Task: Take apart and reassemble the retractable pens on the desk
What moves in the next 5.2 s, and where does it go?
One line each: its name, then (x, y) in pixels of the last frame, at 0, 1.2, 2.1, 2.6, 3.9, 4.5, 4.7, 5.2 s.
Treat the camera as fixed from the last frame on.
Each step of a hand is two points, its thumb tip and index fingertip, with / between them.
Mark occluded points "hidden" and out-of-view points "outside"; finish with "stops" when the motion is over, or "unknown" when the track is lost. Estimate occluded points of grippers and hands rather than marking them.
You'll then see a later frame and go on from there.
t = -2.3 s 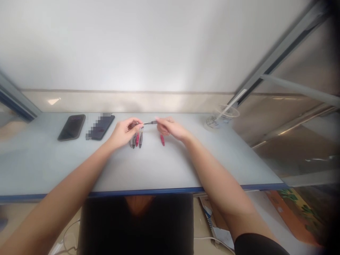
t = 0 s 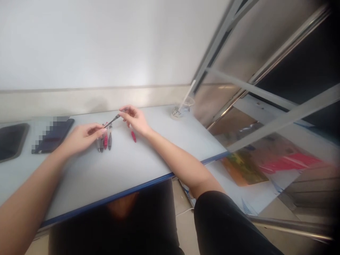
black and clear retractable pen: (110, 123) (104, 122) (107, 128) (110, 131) (110, 139) (116, 133) (120, 134) (123, 131)
left hand: (107, 131)/(106, 134) (108, 129)/(109, 136) (112, 131)/(109, 142) (117, 133)/(113, 143) (116, 131)/(121, 133) (113, 133)/(115, 132) (115, 134)/(109, 137) (118, 137)/(109, 139)
right hand: (117, 112)/(121, 111) (118, 121)/(119, 118) (121, 118)/(131, 128) (122, 126)/(130, 129) (111, 124)/(112, 120) (119, 117)/(124, 113) (119, 118)/(125, 116) (121, 115)/(126, 113)

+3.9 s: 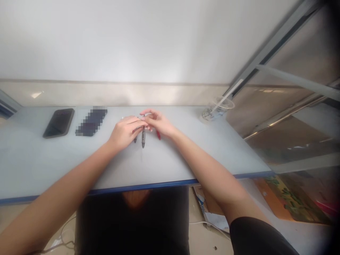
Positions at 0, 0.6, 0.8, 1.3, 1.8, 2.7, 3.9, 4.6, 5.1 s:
black and clear retractable pen: (143, 133) (149, 128) (151, 129) (154, 127) (153, 128) (152, 128) (154, 131) stops
black and clear retractable pen: (135, 140) (135, 140) (135, 140) (135, 140) (135, 140) (137, 127) (136, 116) (127, 114) (139, 111)
left hand: (143, 126)/(147, 129) (139, 127)/(141, 127) (141, 128)/(135, 131) (142, 132)/(134, 132) (139, 131)/(135, 132) (139, 131)/(134, 137) (138, 119)/(133, 129) (136, 116)/(133, 119) (133, 113)/(131, 113)
right hand: (140, 119)/(141, 115) (147, 112)/(152, 110) (147, 113)/(152, 112) (149, 110)/(153, 109) (148, 111)/(152, 110) (146, 110)/(151, 109) (149, 114)/(150, 113) (146, 110)/(147, 123) (149, 106)/(162, 120)

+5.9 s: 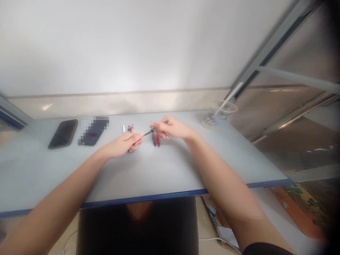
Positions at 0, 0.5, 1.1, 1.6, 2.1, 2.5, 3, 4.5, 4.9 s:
black and clear retractable pen: (144, 135) (146, 132) (144, 132) (142, 132) (142, 125) (146, 119) (140, 126) (140, 131) (137, 126)
left hand: (142, 133)/(133, 147) (145, 132)/(135, 144) (142, 132)/(138, 139) (139, 131)/(135, 141) (139, 131)/(135, 139) (139, 131)/(139, 130) (139, 130)/(140, 135) (137, 133)/(134, 142) (135, 127)/(137, 127)
right hand: (146, 124)/(166, 137) (147, 121)/(164, 135) (146, 125)/(153, 135) (145, 130)/(152, 135) (148, 122)/(149, 119) (154, 111)/(155, 106) (146, 123)/(148, 120) (144, 128)/(152, 136) (141, 128)/(149, 136)

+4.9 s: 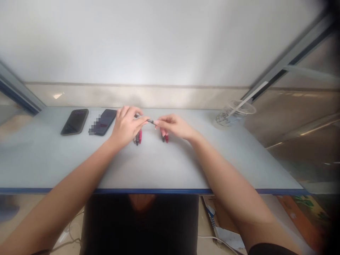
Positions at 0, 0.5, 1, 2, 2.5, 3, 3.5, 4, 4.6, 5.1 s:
black and clear retractable pen: (148, 120) (159, 131) (157, 136) (156, 127) stops
red retractable pen: (140, 136) (140, 136) (140, 136) (140, 136) (144, 130) (142, 127) (143, 126) (148, 128) (153, 126) (147, 127)
left hand: (145, 121)/(147, 121) (152, 128)/(157, 130) (153, 130)/(158, 131) (144, 131)/(138, 136) (144, 132)/(137, 136) (142, 129)/(138, 135) (144, 130)/(143, 134) (143, 131)/(142, 134) (146, 130)/(145, 125) (145, 128)/(139, 111)
right hand: (153, 123)/(159, 131) (150, 123)/(149, 122) (154, 121)/(152, 115) (155, 111)/(157, 109) (154, 115)/(155, 113) stops

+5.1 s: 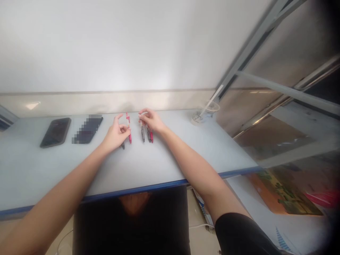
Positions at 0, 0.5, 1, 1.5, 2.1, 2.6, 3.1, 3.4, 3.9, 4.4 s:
red retractable pen: (129, 129) (130, 128) (132, 124) (140, 125) (143, 124) (142, 122) (136, 120) (137, 119) (137, 122) (134, 121)
left hand: (131, 130)/(124, 115) (131, 133)/(129, 118) (135, 128)/(134, 124) (139, 130)/(141, 126) (132, 125)/(134, 124) (126, 121)/(128, 118) (123, 120)/(126, 120) (115, 118)/(118, 119) (73, 125)/(51, 120) (74, 125)/(51, 117)
right hand: (138, 116)/(140, 114) (141, 119)/(140, 119) (132, 117)/(133, 121) (138, 120)/(140, 123) (139, 118)/(142, 123) (139, 124)/(140, 125) (135, 119)/(137, 122) stops

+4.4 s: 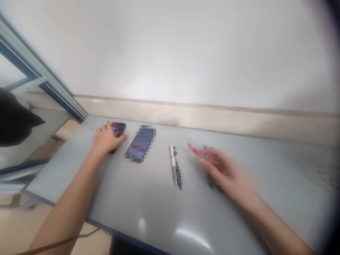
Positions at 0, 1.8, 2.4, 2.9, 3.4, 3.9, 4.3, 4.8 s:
red retractable pen: (198, 154) (193, 173) (194, 167) (203, 167) (206, 165) (203, 165) (196, 173) (196, 174)
right hand: (201, 159)/(198, 154) (206, 177)/(210, 179) (212, 171)/(213, 171) (229, 167)/(225, 158) (240, 155)/(236, 149) (227, 163)/(222, 155) (216, 172)/(224, 180) (214, 170)/(216, 181)

